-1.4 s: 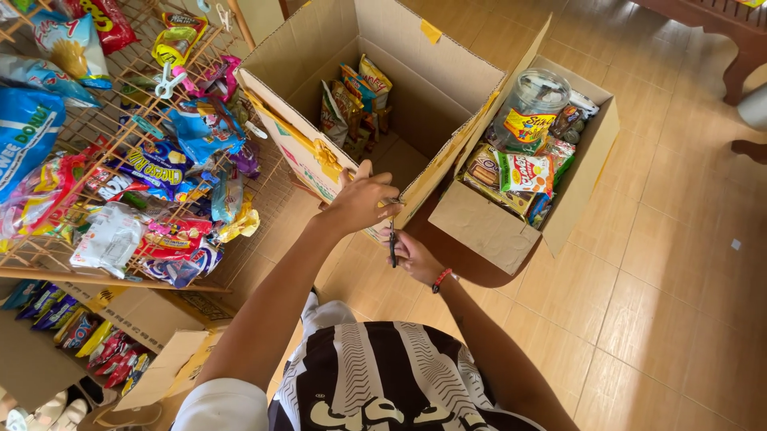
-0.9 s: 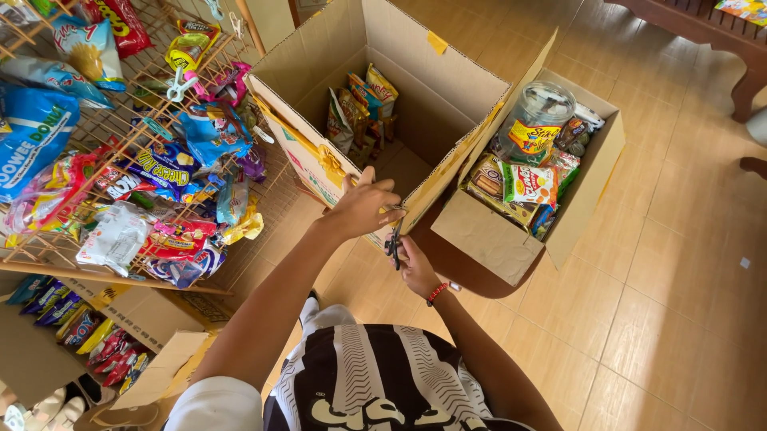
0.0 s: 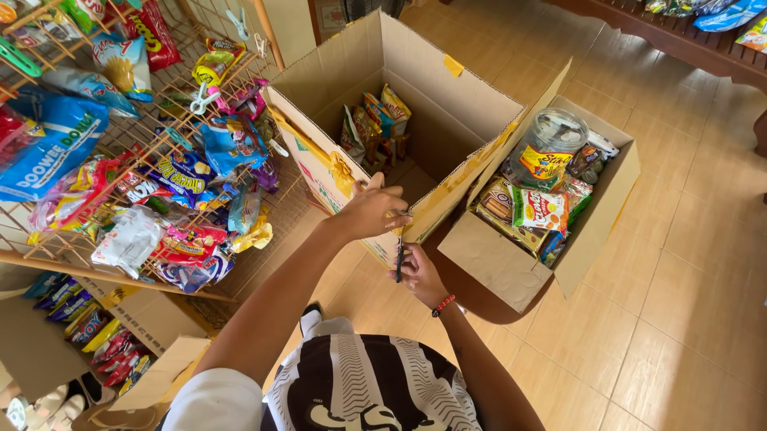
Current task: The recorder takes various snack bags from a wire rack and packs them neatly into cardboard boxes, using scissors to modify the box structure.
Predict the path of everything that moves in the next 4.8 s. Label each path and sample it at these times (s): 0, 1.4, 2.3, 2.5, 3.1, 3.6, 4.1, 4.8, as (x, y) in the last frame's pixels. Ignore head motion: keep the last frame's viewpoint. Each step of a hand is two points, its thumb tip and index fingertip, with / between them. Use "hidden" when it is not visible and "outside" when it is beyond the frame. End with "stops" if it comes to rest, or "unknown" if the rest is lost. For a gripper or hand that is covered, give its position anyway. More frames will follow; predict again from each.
black-handled scissors: (399, 255) (407, 278) (409, 269) (405, 266) (419, 287) (361, 312) (285, 204) (261, 189)
large cardboard box with yellow tape: (392, 129) (396, 132) (391, 133) (393, 136) (394, 138) (393, 137) (396, 153) (396, 153)
left hand: (411, 224)/(395, 222) (411, 231)/(400, 225) (407, 232)/(396, 228) (407, 232)/(396, 227) (404, 236)/(402, 228) (338, 199)/(341, 178) (276, 206)/(283, 209) (263, 198)/(262, 199)
right hand: (390, 274)/(397, 250) (401, 292)/(401, 285) (407, 280)/(404, 276) (410, 281)/(398, 266) (413, 305)/(414, 294) (370, 305)/(362, 306) (276, 221)/(281, 202) (231, 198)/(252, 175)

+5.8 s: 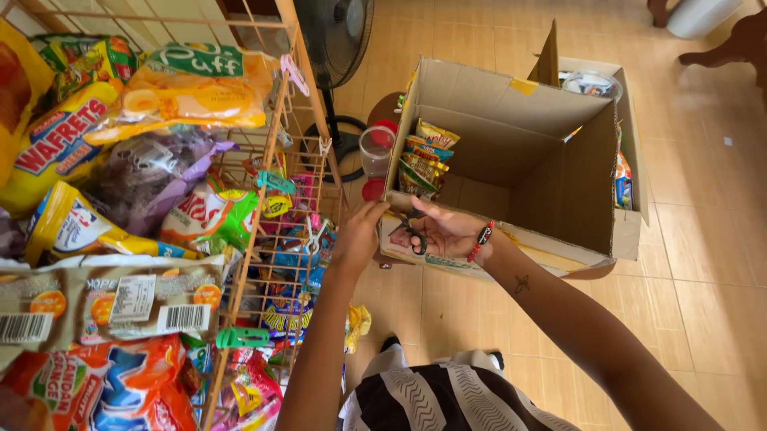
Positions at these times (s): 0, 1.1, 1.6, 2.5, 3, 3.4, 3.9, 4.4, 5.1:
black-handled scissors: (411, 229) (383, 231) (384, 243) (380, 249) (374, 299) (394, 255) (387, 219) (386, 270) (477, 224)
left hand: (369, 226)/(384, 204) (378, 208)/(376, 204) (382, 199)/(380, 196) (380, 197)/(376, 193) (376, 194)/(373, 192) (382, 199)/(379, 196) (377, 197)/(375, 191) (379, 196)/(376, 192) (380, 206)/(387, 205)
right hand: (414, 196)/(397, 236) (380, 217)/(377, 228) (379, 246)/(377, 254) (375, 247)/(376, 254) (370, 309)/(365, 292) (403, 234)/(382, 254) (387, 194)/(381, 220) (381, 279)/(380, 280) (467, 230)/(476, 216)

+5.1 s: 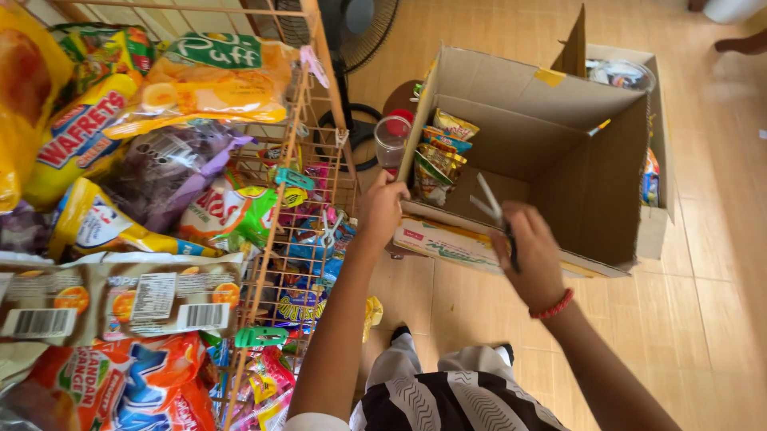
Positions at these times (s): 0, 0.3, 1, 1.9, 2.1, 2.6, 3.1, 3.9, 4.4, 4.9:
black-handled scissors: (503, 225) (477, 296) (622, 199) (664, 192) (668, 180) (685, 122) (670, 84) (666, 72) (676, 63) (660, 69)
large cardboard box with yellow tape: (521, 165) (508, 180) (524, 186) (534, 170) (534, 170) (514, 158) (546, 149) (568, 122) (580, 118) (573, 125)
left hand: (397, 197)/(404, 197) (399, 199)/(402, 205) (511, 252)/(513, 224) (509, 239)/(509, 233) (549, 200)/(541, 196) (636, 100)/(582, 115) (607, 104)/(595, 113) (616, 107)/(608, 106) (624, 101)/(619, 102) (618, 106)/(614, 100)
right hand: (492, 230)/(503, 216) (474, 297)/(479, 290) (610, 207)/(628, 202) (646, 200)/(650, 186) (664, 203)/(660, 172) (698, 130)/(668, 124) (681, 79)/(677, 94) (658, 80)/(664, 83) (670, 69)/(671, 75) (654, 79)/(656, 81)

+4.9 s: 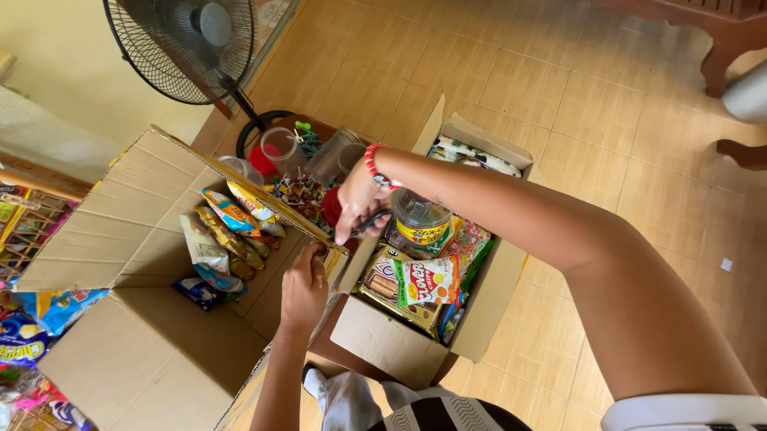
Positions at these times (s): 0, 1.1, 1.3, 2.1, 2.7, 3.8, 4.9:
black-handled scissors: (366, 225) (365, 236) (363, 239) (357, 240) (348, 244) (362, 236) (381, 246)
large cardboard box with yellow tape: (194, 287) (186, 293) (189, 295) (186, 294) (181, 298) (180, 309) (196, 296)
right hand: (337, 242)/(367, 236) (382, 239)/(387, 243) (368, 243)/(375, 247) (359, 233)/(360, 231) (342, 235)/(351, 235) (357, 235)/(364, 237) (387, 255)/(392, 247)

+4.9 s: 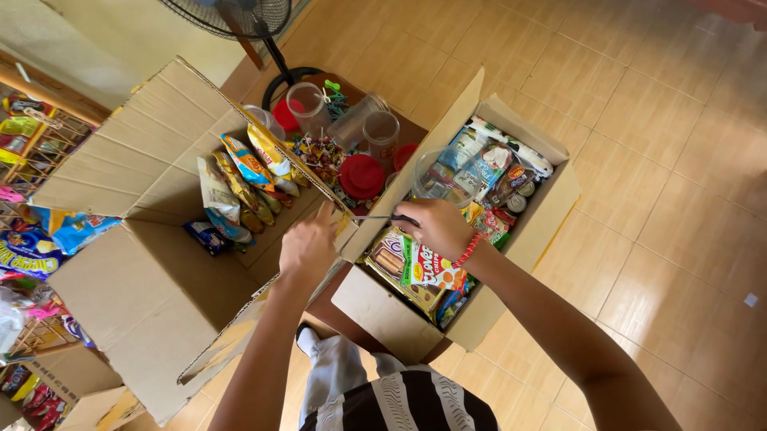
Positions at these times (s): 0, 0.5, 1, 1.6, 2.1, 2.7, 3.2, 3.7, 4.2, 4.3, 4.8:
black-handled scissors: (391, 218) (388, 217) (373, 224) (372, 226) (366, 220) (377, 213) (381, 249) (398, 234) (388, 237) (386, 231) (390, 244)
right hand: (395, 228)/(401, 220) (393, 226)/(397, 214) (384, 236)/(384, 227) (383, 236)/(383, 231) (387, 230)/(381, 225) (387, 223)/(388, 223) (393, 259)/(377, 239) (416, 233)/(400, 233) (414, 236)/(380, 227) (405, 239)/(378, 229) (411, 251)/(381, 240)

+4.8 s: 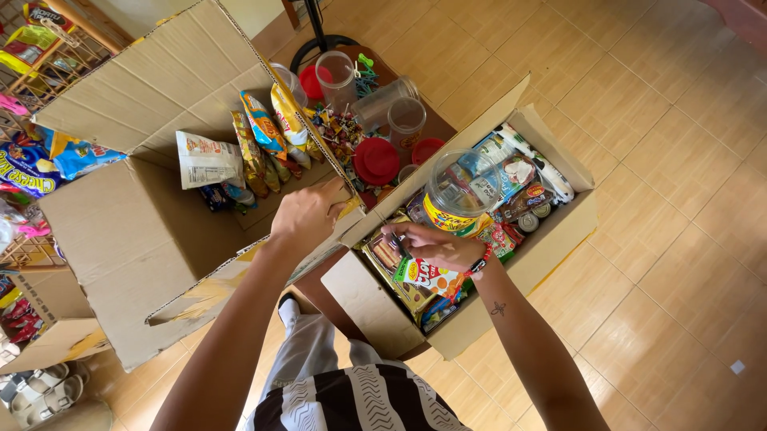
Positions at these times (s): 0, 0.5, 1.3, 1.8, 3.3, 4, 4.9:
black-handled scissors: (394, 238) (402, 241) (396, 231) (400, 228) (373, 212) stops
large cardboard box with yellow tape: (201, 182) (201, 185) (201, 185) (202, 183) (202, 192) (200, 198) (194, 204)
right hand: (415, 252)/(385, 231) (413, 268)/(397, 223) (411, 260)/(382, 239) (414, 262)/(382, 238) (384, 235)/(360, 211) (391, 233)/(362, 208) (366, 234)/(365, 217)

